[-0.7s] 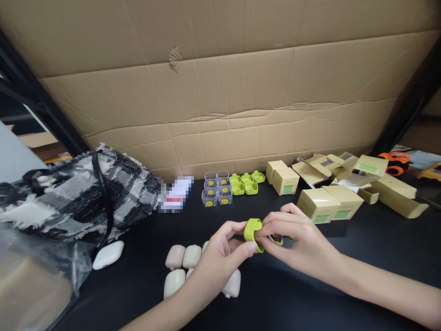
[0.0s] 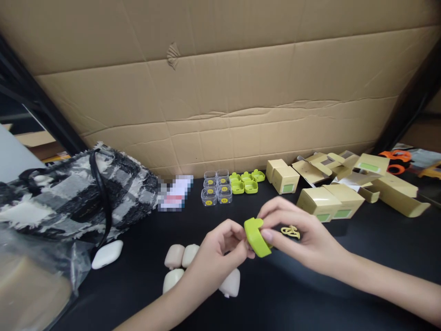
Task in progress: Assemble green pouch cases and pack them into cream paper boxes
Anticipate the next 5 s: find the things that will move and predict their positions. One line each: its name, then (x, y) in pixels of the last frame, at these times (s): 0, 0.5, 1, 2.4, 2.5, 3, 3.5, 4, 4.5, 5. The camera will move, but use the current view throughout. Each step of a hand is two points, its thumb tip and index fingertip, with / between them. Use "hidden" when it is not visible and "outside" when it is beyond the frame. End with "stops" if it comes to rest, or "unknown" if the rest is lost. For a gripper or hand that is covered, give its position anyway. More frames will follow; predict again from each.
green case lid: (258, 237) (267, 249) (269, 256) (240, 237) (237, 234) (231, 220) (245, 247) (246, 261) (246, 261) (248, 266)
yellow hanging loop: (253, 240) (248, 245) hidden hidden hidden (230, 217) hidden hidden hidden hidden
pale pink rounded pod: (231, 282) (231, 282) (231, 282) (231, 282) (231, 282) (237, 283) (261, 261) (254, 255) (255, 257) (256, 260)
left hand: (259, 243)/(248, 243) (249, 257)/(246, 250) (249, 251)/(254, 267) (246, 231)/(248, 222) (244, 226)/(245, 222) (218, 222)/(232, 203) (245, 249)/(253, 239) (245, 245)/(254, 254) (244, 249)/(255, 256) (247, 251)/(256, 259)
right hand: (266, 228)/(267, 236) (266, 267)/(258, 230) (273, 269)/(260, 238) (264, 261)/(262, 245) (262, 291)/(250, 290) (248, 301)/(231, 290) (268, 290)/(253, 256) (256, 271)/(242, 249) (256, 273)/(239, 252) (257, 270)/(241, 254)

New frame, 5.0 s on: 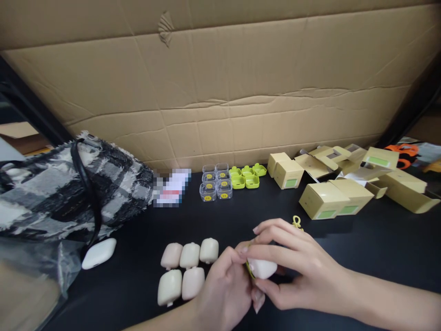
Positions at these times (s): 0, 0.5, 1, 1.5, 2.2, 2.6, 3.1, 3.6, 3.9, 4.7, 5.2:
green case lid: (251, 268) (252, 265) (254, 282) (254, 283) (255, 285) (256, 268) (255, 271) (260, 270) (255, 258) (267, 272) (257, 236)
pale pink rounded pod: (263, 265) (265, 263) (266, 277) (266, 280) (268, 280) (256, 271) (257, 277) (261, 277) (252, 257) (270, 291) (267, 256)
clear case base with yellow sticker: (224, 189) (224, 189) (224, 189) (224, 189) (224, 189) (224, 189) (224, 189) (224, 189) (224, 189) (228, 206) (238, 219)
left hand: (250, 251)/(261, 260) (254, 270)/(258, 265) (258, 266)/(253, 271) (256, 266)/(251, 271) (256, 273)/(250, 274) (275, 277)/(264, 261) (287, 285)/(261, 273) (281, 286)/(265, 257) (263, 249)/(261, 251) (263, 272)/(270, 256) (261, 263)/(260, 238)
right hand: (261, 272)/(244, 257) (260, 273)/(247, 254) (270, 287)/(248, 275) (273, 287)/(253, 276) (269, 286)/(251, 277) (280, 279)/(258, 262) (280, 275)/(268, 274) (284, 315)/(249, 246) (309, 156)/(304, 160) (235, 205)/(236, 205) (266, 242)/(248, 206)

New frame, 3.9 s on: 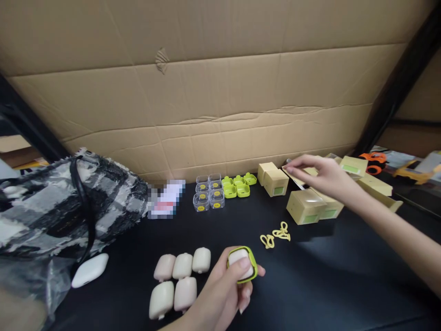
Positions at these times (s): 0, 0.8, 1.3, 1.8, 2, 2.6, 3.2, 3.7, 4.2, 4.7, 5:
green case lid: (243, 264) (254, 276) (243, 242) (248, 221) (243, 228) (240, 238) (235, 217) stops
yellow hanging loop: hidden hidden (236, 223) (252, 213) (243, 225) (240, 231) (234, 212) stops
pale pink rounded pod: (240, 263) (255, 291) (249, 257) hidden hidden hidden hidden hidden hidden hidden hidden
clear case base with yellow sticker: (217, 200) (220, 216) (229, 228) (240, 243) (240, 245) (239, 249) (236, 227) stops
cream paper box with green label: (300, 172) (300, 172) (300, 172) (300, 172) (300, 172) (300, 172) (300, 172) (301, 171) (259, 175) (224, 212) (242, 223)
left hand: (249, 254)/(250, 257) (249, 275)/(257, 262) (245, 266)/(243, 243) (245, 255)/(238, 223) (247, 257)/(234, 223) (244, 259)/(233, 226) (281, 307)/(276, 313) (297, 326)/(274, 306) (257, 251)/(251, 242) (225, 220)/(223, 217) (243, 240)/(215, 213)
right hand: (289, 167)/(285, 171) (226, 215)/(227, 215) (250, 247)/(235, 214) (247, 237)/(243, 210) (243, 244)/(237, 217) (242, 255)/(234, 234) (247, 201)/(243, 184) (295, 167)/(304, 163) (278, 198)/(268, 175) (268, 282)/(245, 278) (262, 275)/(237, 284)

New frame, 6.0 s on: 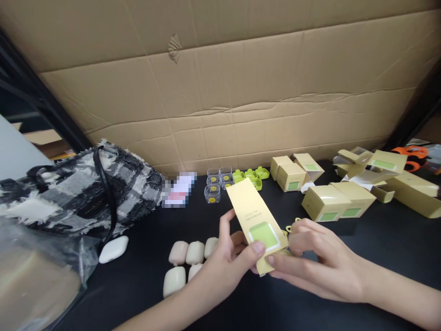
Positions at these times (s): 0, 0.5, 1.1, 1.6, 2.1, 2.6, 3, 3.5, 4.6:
green case lid: (248, 209) (248, 209) (248, 209) (246, 209) (258, 210) (273, 238) (282, 256) (277, 268) hidden
yellow hanging loop: (247, 204) (247, 204) (247, 204) (247, 203) (259, 199) (276, 226) (285, 251) hidden hidden
clear case base with yellow sticker: (248, 219) (248, 219) (248, 219) (247, 219) (259, 222) (265, 254) (269, 252) hidden hidden
cream paper box with green label: (256, 223) (263, 233) (277, 265) (287, 275) (290, 275) (287, 272) (287, 282) (282, 275) (280, 268)
left hand: (267, 238)/(244, 215) (269, 255)/(246, 220) (277, 297)/(263, 243) (281, 319)/(266, 247) (284, 311)/(265, 253) (276, 292)/(248, 252) (272, 284)/(252, 244) (276, 295)/(260, 248) (273, 296)/(256, 252)
right hand: (279, 264)/(270, 260) (278, 271)/(267, 234) (316, 214)/(306, 207) (250, 216)/(245, 202) (258, 199)/(256, 201) (280, 225)/(275, 228) (290, 249)/(291, 260) (283, 257)/(289, 268) (273, 242)/(269, 247)

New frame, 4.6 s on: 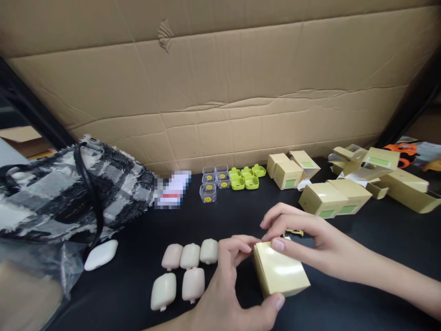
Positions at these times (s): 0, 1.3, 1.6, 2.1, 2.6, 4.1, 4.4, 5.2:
cream paper box with green label: (280, 271) (280, 204) (283, 186) (290, 188) stops
green case lid: (252, 183) (252, 183) (252, 183) (252, 183) (255, 181) (277, 258) (275, 256) (275, 249)
yellow hanging loop: hidden hidden hidden hidden (296, 230) (275, 250) (277, 253) hidden
left hand: (272, 301)/(255, 255) (262, 301)/(245, 240) (260, 299)/(251, 245) (270, 306)/(286, 314) (256, 188)/(257, 177) (275, 266)/(270, 242) (276, 270)/(264, 244) (279, 266)/(268, 245)
right hand: (272, 245)/(268, 249) (298, 212)/(278, 176) (292, 190)/(277, 174) (293, 214)/(285, 220) (289, 233)/(291, 238) (279, 252)/(283, 264) (281, 255)/(289, 270) (278, 250)/(286, 270)

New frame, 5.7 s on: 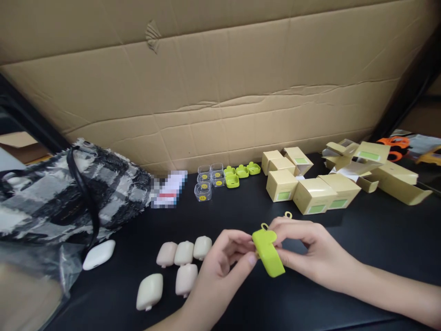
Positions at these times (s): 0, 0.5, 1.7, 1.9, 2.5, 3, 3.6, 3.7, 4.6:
green case lid: (268, 253) (260, 258) (261, 270) (257, 277) (268, 296) (264, 280) (241, 260) (241, 261) (251, 281)
yellow hanging loop: hidden (261, 255) (259, 266) (256, 270) (267, 285) (263, 277) hidden hidden hidden
cream white rounded pod: (203, 247) (203, 247) (203, 247) (203, 247) (203, 247) (237, 213) (254, 259) (254, 258) (260, 276)
left hand: (255, 252)/(251, 241) (255, 271)/(249, 267) (264, 272)/(258, 247) (269, 273)/(262, 255) (275, 306)/(271, 268) (258, 267)/(265, 265) (239, 245)/(254, 254) (240, 248)/(253, 257) (246, 267)/(250, 272)
right hand: (265, 248)/(273, 259) (270, 286)/(259, 229) (270, 284)/(243, 248) (274, 305)/(240, 263) (216, 260)/(200, 250) (236, 235)/(226, 211) (257, 270)/(241, 250) (257, 272)/(241, 252) (256, 281)/(241, 269)

